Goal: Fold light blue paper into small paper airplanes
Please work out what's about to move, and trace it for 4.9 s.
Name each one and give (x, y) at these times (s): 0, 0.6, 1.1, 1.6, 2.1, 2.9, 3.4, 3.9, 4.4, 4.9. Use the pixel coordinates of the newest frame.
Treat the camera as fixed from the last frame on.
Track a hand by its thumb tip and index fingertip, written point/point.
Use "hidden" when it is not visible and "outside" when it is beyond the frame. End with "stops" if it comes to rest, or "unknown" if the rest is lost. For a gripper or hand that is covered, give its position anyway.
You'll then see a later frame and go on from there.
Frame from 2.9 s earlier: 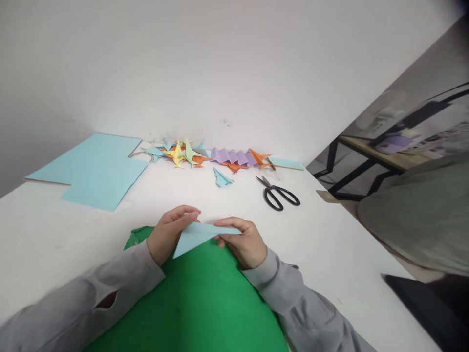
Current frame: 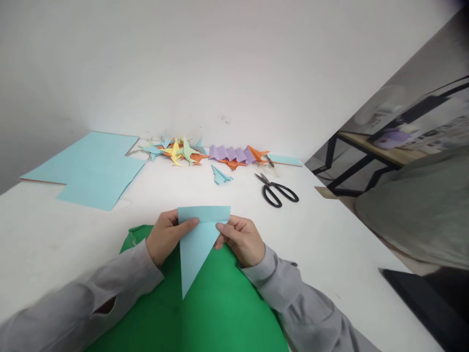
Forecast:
folded light blue paper: (199, 238) (200, 235) (200, 242) (198, 247) (196, 255) (195, 260) (202, 250) (201, 253) (190, 242) (193, 243)
left hand: (199, 219)/(198, 223) (202, 225)/(201, 222) (199, 225)/(203, 220) (187, 213)/(203, 227) (203, 232)/(203, 240) (203, 239)/(205, 248) (197, 224)/(195, 230) (203, 229)/(199, 236) (198, 222)/(191, 225) (197, 222)/(187, 229)
right hand: (216, 223)/(217, 233) (221, 218)/(223, 230) (223, 225)/(217, 220) (221, 218)/(216, 229) (206, 237)/(205, 231) (207, 238)/(210, 243) (216, 225)/(220, 232) (214, 229)/(219, 235) (221, 226)/(223, 233) (225, 216)/(227, 228)

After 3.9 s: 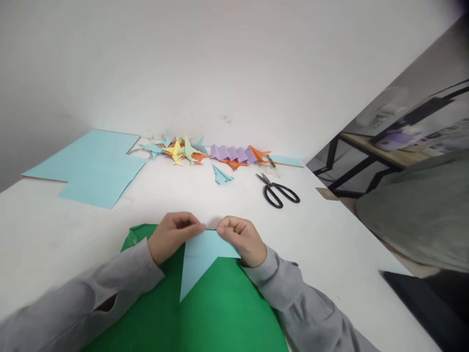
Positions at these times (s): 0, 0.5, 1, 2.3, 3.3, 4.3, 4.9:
folded light blue paper: (202, 252) (190, 241) (194, 242) (208, 247) (208, 223) (197, 208) (190, 206)
left hand: (204, 228)/(199, 235) (199, 222)/(192, 224) (197, 221)/(188, 228) (201, 224)/(197, 228) (198, 214)/(192, 230) (211, 223)/(209, 231) (203, 212)/(198, 230)
right hand: (215, 228)/(219, 234) (221, 225)/(224, 233) (226, 216)/(228, 227) (225, 217)/(231, 228) (236, 208)/(242, 224) (220, 222)/(219, 225) (260, 201)/(263, 198)

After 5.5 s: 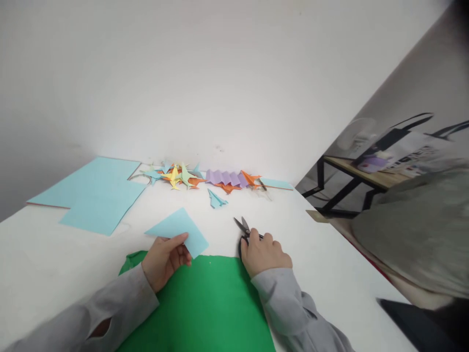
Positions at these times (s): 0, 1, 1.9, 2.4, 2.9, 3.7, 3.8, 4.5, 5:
folded light blue paper: (179, 229) (170, 221) (173, 223) (171, 226) (172, 228) stops
black scissors: (251, 238) (228, 261) (222, 269) stops
left hand: (190, 233)/(188, 246) (180, 228)/(178, 232) (187, 231)/(185, 239) (189, 232)/(192, 231) (190, 231)/(195, 236) (197, 237)/(203, 245) stops
right hand: (246, 238)/(252, 236) (235, 242)/(208, 244) (228, 240)/(199, 254) (226, 242)/(189, 249) (228, 242)/(192, 240) (223, 240)/(191, 251) (223, 239)/(191, 256) (227, 239)/(192, 244) (225, 238)/(190, 257)

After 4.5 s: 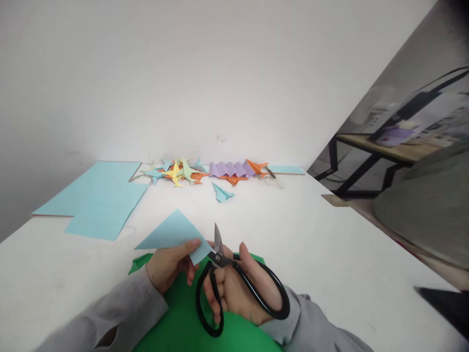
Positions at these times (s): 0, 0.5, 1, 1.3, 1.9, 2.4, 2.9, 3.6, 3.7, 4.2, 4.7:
left hand: (200, 238)/(211, 243) (200, 238)/(210, 246) (199, 239)/(208, 248) (199, 238)/(208, 247) (199, 238)/(210, 243) (198, 237)/(209, 246) (196, 239)/(208, 246) (195, 237)/(208, 245) (196, 237)/(208, 243) (191, 233)/(192, 252) (196, 236)/(208, 246)
right hand: (236, 239)/(199, 246) (234, 237)/(197, 260) (234, 238)/(198, 263) (234, 237)/(195, 263) (235, 235)/(194, 257) (236, 235)/(197, 266) (236, 236)/(197, 267) (236, 236)/(194, 257) (236, 236)/(195, 255) (238, 234)/(199, 244) (238, 234)/(198, 245)

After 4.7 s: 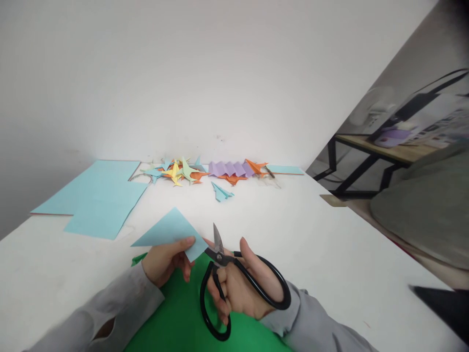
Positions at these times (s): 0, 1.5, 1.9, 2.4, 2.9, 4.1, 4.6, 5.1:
left hand: (196, 235)/(207, 245) (197, 239)/(208, 248) (194, 236)/(207, 243) (194, 236)/(205, 243) (197, 238)/(196, 262) (196, 237)/(193, 262) (195, 236)/(192, 257) (197, 239)/(205, 249)
right hand: (237, 233)/(197, 244) (237, 234)/(197, 248) (238, 235)/(198, 243) (234, 236)/(197, 243) (235, 236)/(197, 249) (236, 237)/(214, 278) (234, 237)/(217, 287) (237, 236)/(197, 259)

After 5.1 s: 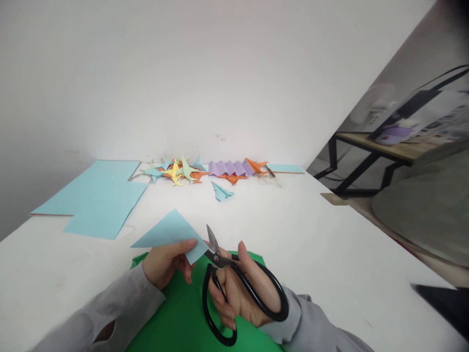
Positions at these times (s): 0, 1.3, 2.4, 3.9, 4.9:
folded light blue paper: (173, 233) (174, 234) (179, 236) (184, 243) (185, 238)
left hand: (197, 239)/(205, 249) (197, 242)/(205, 253) (198, 240)/(209, 242) (202, 247)/(212, 254) (197, 240)/(209, 240)
right hand: (237, 236)/(197, 259) (234, 235)/(195, 247) (235, 234)/(196, 244) (236, 233)/(196, 245) (238, 232)/(198, 240)

